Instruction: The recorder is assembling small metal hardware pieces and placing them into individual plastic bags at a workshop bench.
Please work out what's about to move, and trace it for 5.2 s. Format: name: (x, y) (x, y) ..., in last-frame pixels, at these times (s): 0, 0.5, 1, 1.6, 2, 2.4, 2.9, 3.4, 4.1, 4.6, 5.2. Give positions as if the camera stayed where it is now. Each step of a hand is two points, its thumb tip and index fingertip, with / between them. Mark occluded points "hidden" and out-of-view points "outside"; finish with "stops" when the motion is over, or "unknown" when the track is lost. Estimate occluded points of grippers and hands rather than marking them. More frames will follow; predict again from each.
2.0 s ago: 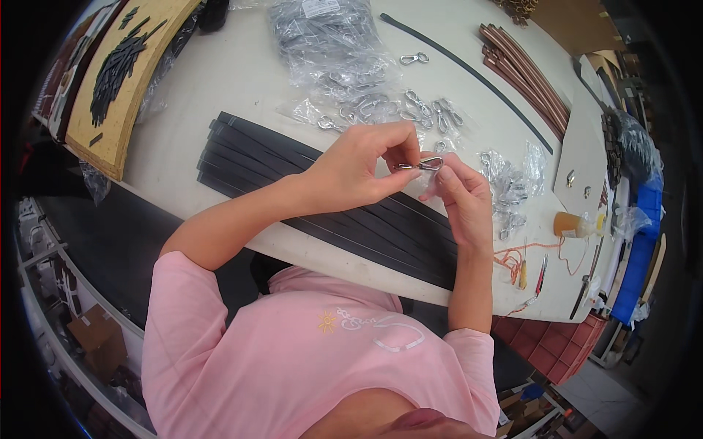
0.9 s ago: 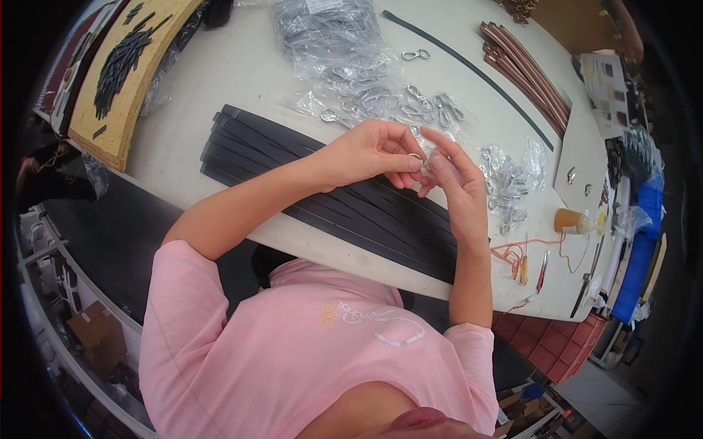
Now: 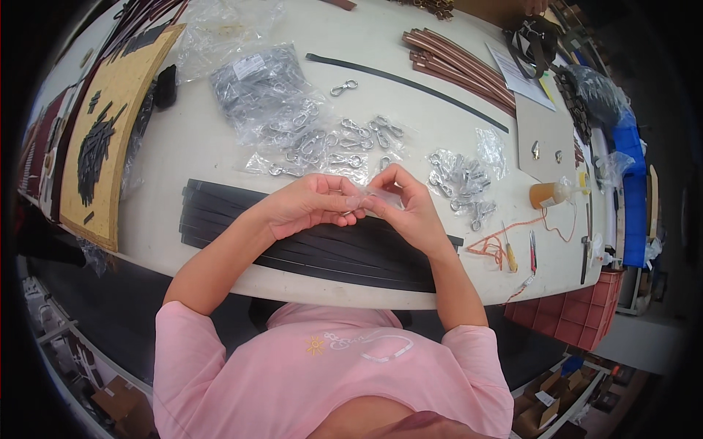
silver swivel snap hook: (358, 205) (364, 220) (361, 220) (353, 211) (351, 209) (347, 212) (354, 222) (367, 197) (357, 217) (362, 198) (363, 208)
small clear plastic bag: (380, 199) (379, 218) (368, 218) (358, 203) (359, 205) (351, 207) (348, 211) (380, 193) (382, 203) (380, 199) (383, 205)
left hand: (356, 201)/(362, 202) (356, 217)/(366, 222) (353, 213)/(354, 217) (348, 214)/(352, 215) (349, 215)/(352, 214) (346, 218)/(346, 216) (346, 221)/(352, 224) (354, 197)/(360, 202) (362, 194)/(367, 215) (359, 205)/(357, 200) (360, 203)/(363, 208)
right hand: (368, 200)/(375, 191) (365, 222)/(369, 210) (367, 220)/(367, 204) (373, 201)/(364, 202) (362, 213)/(366, 204) (360, 211)/(361, 205) (364, 207)/(360, 214) (389, 180)/(376, 183) (378, 207)/(369, 195) (371, 199)/(369, 182) (374, 205)/(371, 194)

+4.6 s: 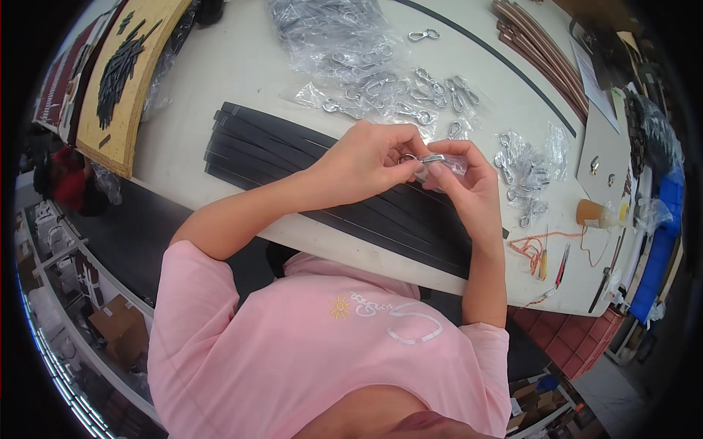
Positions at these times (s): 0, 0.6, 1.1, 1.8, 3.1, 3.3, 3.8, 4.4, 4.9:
silver swivel snap hook: (425, 161) (424, 172) (429, 177) (430, 173) (423, 150) (429, 145) (421, 163) (429, 159) (397, 110)
small clear plastic bag: (444, 167) (446, 175) (442, 179) (442, 178) (439, 158) (442, 163) (429, 162) (435, 158) (396, 116)
left hand: (420, 168)/(419, 161) (423, 167)/(423, 172) (425, 168)/(426, 177) (427, 156)/(424, 173) (413, 153)/(415, 152) (423, 146)/(425, 145) (426, 155)/(428, 158) (424, 166)/(428, 160) (394, 114)/(398, 116)
right hand: (435, 165)/(436, 145) (437, 172)/(435, 159) (434, 176)/(432, 160) (435, 173)/(433, 160) (443, 167)/(438, 136) (458, 176)/(459, 147) (432, 160)/(442, 149) (437, 163)/(435, 146) (569, 262)/(575, 259)

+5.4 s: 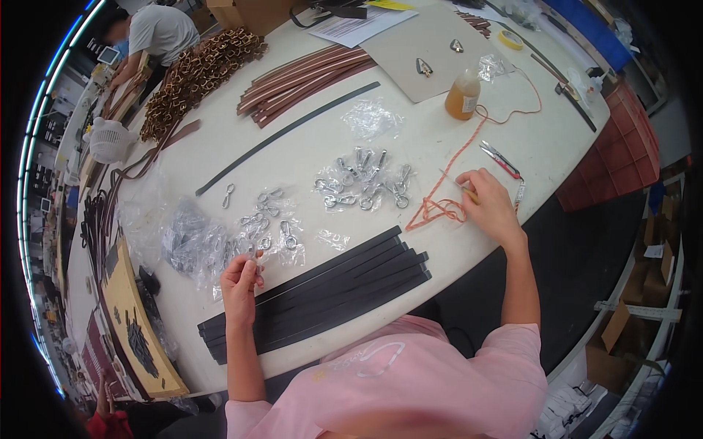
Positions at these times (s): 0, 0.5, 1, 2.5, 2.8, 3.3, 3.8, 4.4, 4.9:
silver swivel snap hook: (253, 256) (271, 263) (281, 277) (284, 273) (288, 277) (269, 261) (282, 268) (272, 262) (261, 254)
small clear plastic bag: (255, 259) (273, 265) (280, 279) (283, 267) (287, 273) (271, 265) (280, 262) (274, 266) (263, 257)
wooden-handled awl: (467, 190) (381, 220) (281, 255) (286, 248) (286, 252) (269, 245) (283, 245) (274, 235) (270, 257)
orange cord: (444, 176) (422, 199) (403, 211) (392, 227) (379, 229) (353, 246) (358, 244) (357, 244) (352, 247)
left hand: (249, 262)/(253, 258) (268, 270)/(275, 267) (279, 276)/(285, 267) (278, 270)/(288, 263) (281, 271)/(292, 264) (265, 265)/(277, 257) (262, 262)/(284, 260) (269, 265)/(282, 260) (257, 263)/(268, 249)
right hand: (467, 196)/(466, 185) (330, 228)/(313, 210) (271, 272)/(274, 262) (276, 263)/(281, 257) (278, 267)/(284, 260) (284, 245)/(277, 241) (279, 252)/(280, 249) (285, 241)/(279, 239) (287, 253)/(263, 243)

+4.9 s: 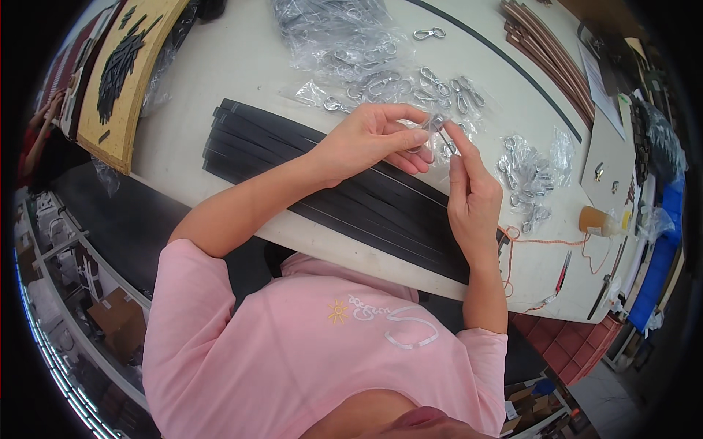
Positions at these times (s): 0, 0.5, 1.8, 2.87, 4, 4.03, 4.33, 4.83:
silver swivel snap hook: (431, 128) (434, 137) (423, 130) (424, 135) (431, 140) (432, 140) (431, 144) (430, 129)
right hand: (454, 161)/(450, 127) (445, 162)/(451, 129) (446, 159)/(439, 140) (443, 161)/(443, 118) (452, 157)/(449, 119) stops

